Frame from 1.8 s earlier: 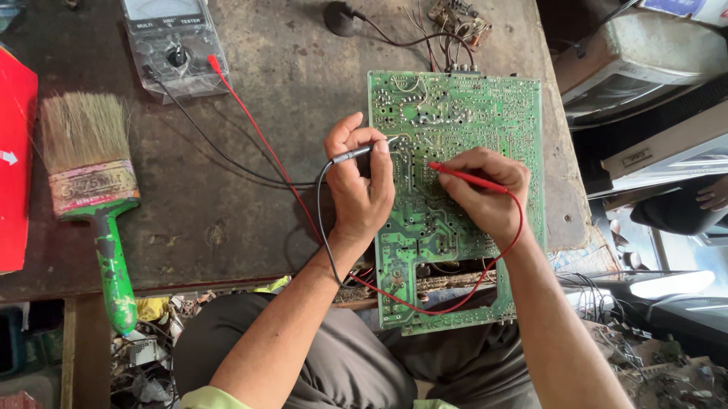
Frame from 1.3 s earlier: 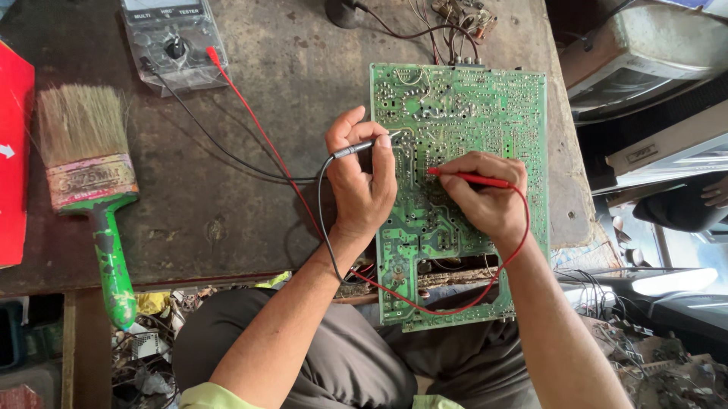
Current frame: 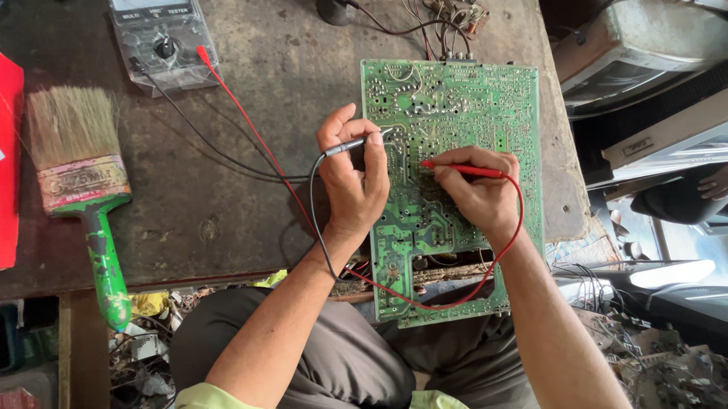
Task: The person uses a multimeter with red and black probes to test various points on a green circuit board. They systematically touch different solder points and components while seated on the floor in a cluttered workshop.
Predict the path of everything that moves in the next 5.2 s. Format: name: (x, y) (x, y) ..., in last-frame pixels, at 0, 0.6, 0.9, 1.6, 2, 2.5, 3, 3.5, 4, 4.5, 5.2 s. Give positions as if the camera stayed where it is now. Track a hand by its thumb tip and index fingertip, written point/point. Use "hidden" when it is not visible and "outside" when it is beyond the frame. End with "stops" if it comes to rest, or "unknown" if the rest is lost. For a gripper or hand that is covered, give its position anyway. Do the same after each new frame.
red multimeter probe: (464, 169) (462, 174) (463, 176) (459, 164) (461, 172) (459, 175) (432, 171) (452, 183) (443, 183) (456, 173) (464, 175)
black multimeter probe: (351, 144) (351, 144) (351, 145) (350, 145) (350, 145) (348, 146) (311, 144) (338, 149) (348, 147) stops
left hand: (375, 134)/(351, 106) (375, 132)/(351, 104) (377, 131)/(351, 102) (376, 132)/(350, 103) (374, 133)/(350, 106) (373, 135)/(349, 107) (335, 147)/(313, 118) (365, 136)/(339, 108) (373, 136)/(347, 108) stops
right hand: (444, 169)/(439, 163) (440, 172)/(434, 165) (443, 174)/(435, 167) (440, 161)/(436, 154) (440, 171)/(434, 163) (436, 176)/(432, 169) (415, 180)/(409, 170) (431, 189)/(423, 180) (431, 185)/(427, 178) (435, 176)/(432, 168) (444, 174)/(442, 167)

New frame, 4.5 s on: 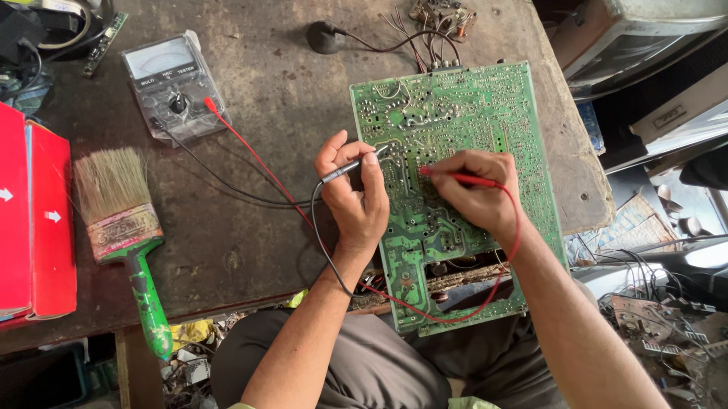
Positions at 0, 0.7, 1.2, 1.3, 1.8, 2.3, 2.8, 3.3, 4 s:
green circuit board: (456, 193) (456, 193) (456, 193) (456, 193) (456, 193) (453, 190) (446, 170) stops
red multimeter probe: (460, 177) (467, 178) (460, 180) (459, 179) (495, 207) (491, 316) (475, 276) (492, 252) (464, 239)
black multimeter probe: (348, 167) (347, 167) (351, 167) (348, 168) (306, 149) (341, 153) (381, 259) (399, 244) (400, 241)
left hand: (370, 154)/(344, 132) (369, 155)/(343, 132) (374, 156)/(348, 133) (370, 156)/(343, 133) (334, 136)/(333, 123) (377, 150)/(372, 131) (400, 237)/(386, 235) (415, 224)/(404, 225) (418, 225)/(410, 226)
right hand: (438, 183)/(434, 175) (447, 180)/(445, 173) (438, 180)/(440, 174) (439, 180)/(440, 172) (476, 214)/(472, 201) (471, 324)/(473, 302) (450, 292)/(459, 268) (478, 240)/(489, 233) (452, 230)/(460, 219)

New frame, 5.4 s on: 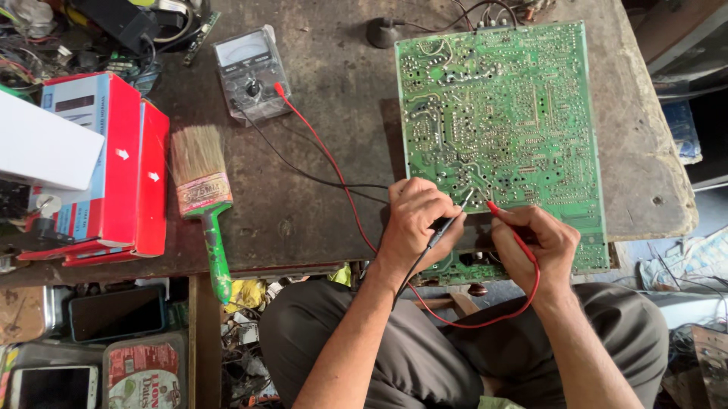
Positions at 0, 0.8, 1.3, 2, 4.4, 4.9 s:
red multimeter probe: (511, 231) (515, 240) (511, 240) (515, 248) (464, 246) (470, 246)
right hand: (500, 219)/(502, 215) (503, 225)/(507, 223) (499, 230)/(501, 226) (505, 235)/(508, 234) (452, 243)/(451, 234) (466, 223)/(461, 206)

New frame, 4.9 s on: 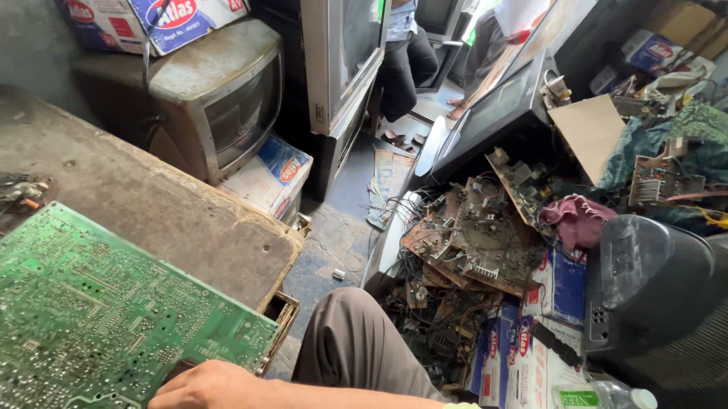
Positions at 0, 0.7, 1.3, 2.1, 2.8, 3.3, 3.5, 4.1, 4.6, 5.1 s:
red multimeter probe: outside outside (219, 378) (212, 383) (206, 375) (217, 380) (206, 380) (225, 359) stops
right hand: outside outside (197, 380)/(194, 379) (186, 386)/(187, 384) (192, 374)/(190, 371) (190, 380)/(189, 381) (187, 382)/(186, 381) (203, 360)/(200, 359) stops

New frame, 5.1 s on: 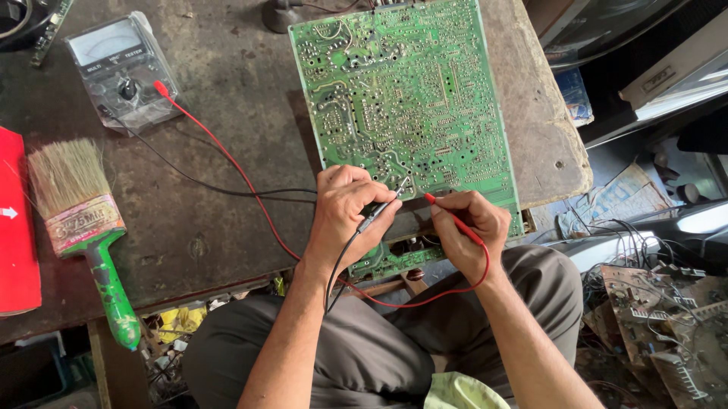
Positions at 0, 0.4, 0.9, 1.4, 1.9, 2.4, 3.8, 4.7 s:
right hand: (436, 205)/(439, 204) (441, 207)/(442, 205) (442, 206)/(442, 203) (440, 196)/(438, 187) (434, 204)/(431, 196) (430, 208)/(428, 199) (444, 208)/(451, 209) (439, 209)/(442, 209)

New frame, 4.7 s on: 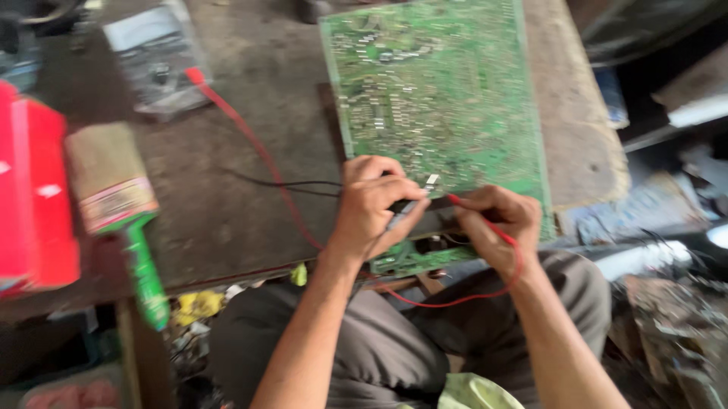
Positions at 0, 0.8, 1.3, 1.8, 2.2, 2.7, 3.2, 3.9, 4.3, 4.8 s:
red multimeter probe: (482, 220) (489, 215) (495, 212) (480, 206) (482, 208) (484, 206) (479, 208) (487, 216) (488, 218) (479, 220)
right hand: (463, 208)/(467, 208) (469, 205)/(471, 204) (476, 198)/(478, 199) (461, 193)/(461, 190) (458, 197)/(458, 195) (467, 193)/(470, 191) (462, 197)/(463, 194) (468, 201)/(470, 201) (468, 205)/(470, 204) (462, 208)/(465, 207)

